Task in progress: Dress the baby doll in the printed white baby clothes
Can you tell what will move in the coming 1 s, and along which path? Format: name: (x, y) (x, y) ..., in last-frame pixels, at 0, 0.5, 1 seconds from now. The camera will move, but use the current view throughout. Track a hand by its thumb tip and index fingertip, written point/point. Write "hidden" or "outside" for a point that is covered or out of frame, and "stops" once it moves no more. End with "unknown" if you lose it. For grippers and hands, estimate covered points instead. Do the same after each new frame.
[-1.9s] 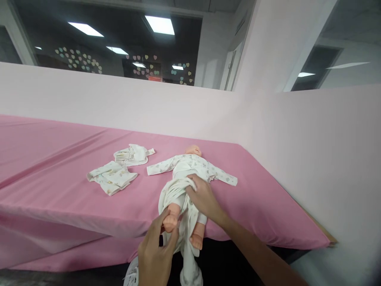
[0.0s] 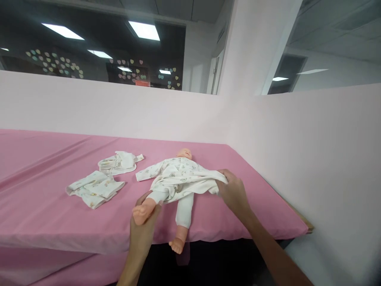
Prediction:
green-printed white baby pants: (186, 184) (189, 209) (192, 214)
left hand: (156, 197)/(153, 192) (158, 240)/(159, 213) (190, 197)/(185, 196)
right hand: (218, 179)/(213, 178) (205, 227)/(205, 216) (190, 194)/(188, 184)

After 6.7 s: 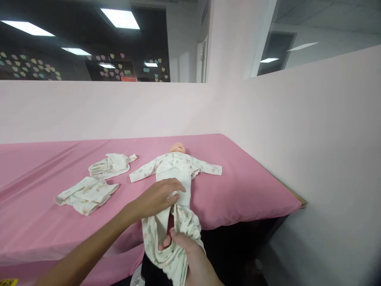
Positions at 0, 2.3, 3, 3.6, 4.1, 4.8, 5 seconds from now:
green-printed white baby pants: (177, 232) (183, 216) (184, 204) (181, 207) (182, 209) (182, 210) (188, 201)
left hand: (177, 198)/(186, 197) (192, 232)/(201, 219) (187, 212)/(191, 202) (185, 217)/(178, 194) (171, 204)/(166, 200) (164, 201)/(160, 199) (172, 192)/(166, 194)

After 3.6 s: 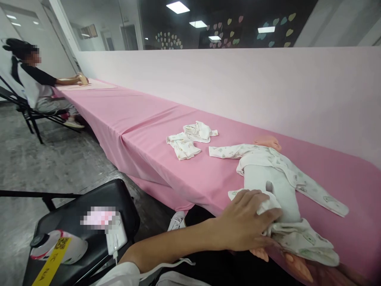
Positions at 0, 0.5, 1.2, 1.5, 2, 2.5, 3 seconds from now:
green-printed white baby pants: (280, 226) (278, 229) (276, 229) (297, 229) (290, 214) (278, 202) (279, 210)
left hand: (283, 244)/(280, 208) (267, 213)/(256, 201) (252, 200)/(245, 193) (272, 200)/(261, 196) (272, 171)/(253, 176) (264, 158)/(246, 164) (253, 169)/(242, 174)

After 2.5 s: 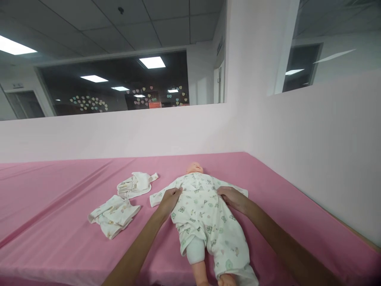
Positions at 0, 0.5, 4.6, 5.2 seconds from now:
green-printed white baby pants: (207, 218) (210, 226) (188, 215) (195, 226)
left hand: (185, 187)/(177, 198) (182, 201)/(177, 210) unknown
right hand: (218, 192)/(220, 196) (222, 206)/(219, 205) (190, 232)/(191, 230) (203, 217)/(203, 222)

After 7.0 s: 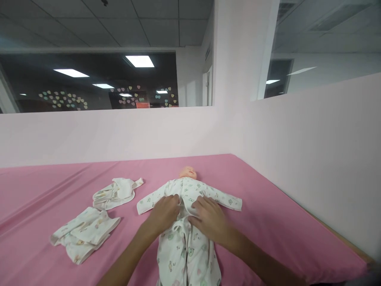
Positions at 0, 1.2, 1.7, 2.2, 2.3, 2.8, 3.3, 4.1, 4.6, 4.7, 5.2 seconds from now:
left hand: (176, 205)/(176, 210) (193, 176)/(189, 176) (193, 176)/(189, 176) (191, 179)/(187, 179) (191, 180)/(187, 181) (188, 188)/(181, 190) unknown
right hand: (194, 214)/(195, 212) (189, 215)/(188, 223) stops

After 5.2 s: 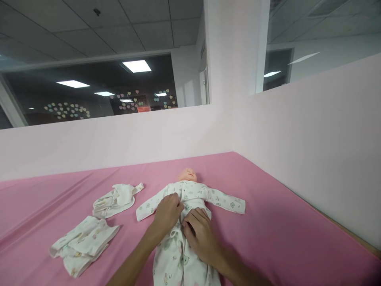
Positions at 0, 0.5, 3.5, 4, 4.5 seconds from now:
baby doll: (185, 216) (185, 216) (188, 206) (187, 211) (187, 211)
green-printed white baby shirt: (188, 199) (187, 199) hidden (186, 203) (203, 204)
right hand: (188, 221)/(187, 230) (187, 221)/(187, 229) (167, 188)/(169, 180) (199, 184)/(200, 177) (245, 196)/(241, 197)

